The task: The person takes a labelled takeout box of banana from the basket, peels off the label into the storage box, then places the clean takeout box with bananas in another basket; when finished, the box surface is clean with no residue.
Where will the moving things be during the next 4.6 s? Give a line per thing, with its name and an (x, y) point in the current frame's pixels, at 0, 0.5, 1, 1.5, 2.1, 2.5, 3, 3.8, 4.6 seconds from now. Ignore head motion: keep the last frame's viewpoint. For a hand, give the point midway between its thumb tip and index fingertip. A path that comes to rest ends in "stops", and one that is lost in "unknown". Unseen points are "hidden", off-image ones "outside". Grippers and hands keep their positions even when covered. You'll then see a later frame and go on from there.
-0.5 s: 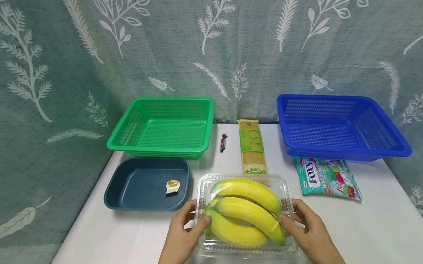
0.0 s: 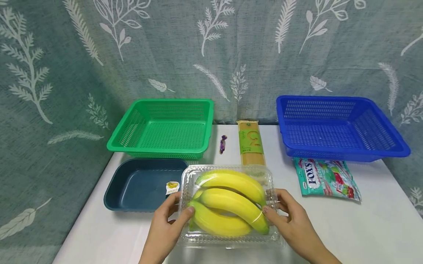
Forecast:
clear plastic takeout box of bananas: (229, 205) (212, 187) (201, 170) (189, 160) (175, 143) (173, 137) (164, 123) (162, 116) (164, 120)
left hand: (187, 197) (171, 183) (160, 169) (147, 158) (134, 143) (131, 137) (123, 120) (127, 114) (132, 115)
right hand: (257, 199) (242, 181) (233, 163) (221, 154) (207, 140) (203, 134) (194, 119) (185, 111) (184, 112)

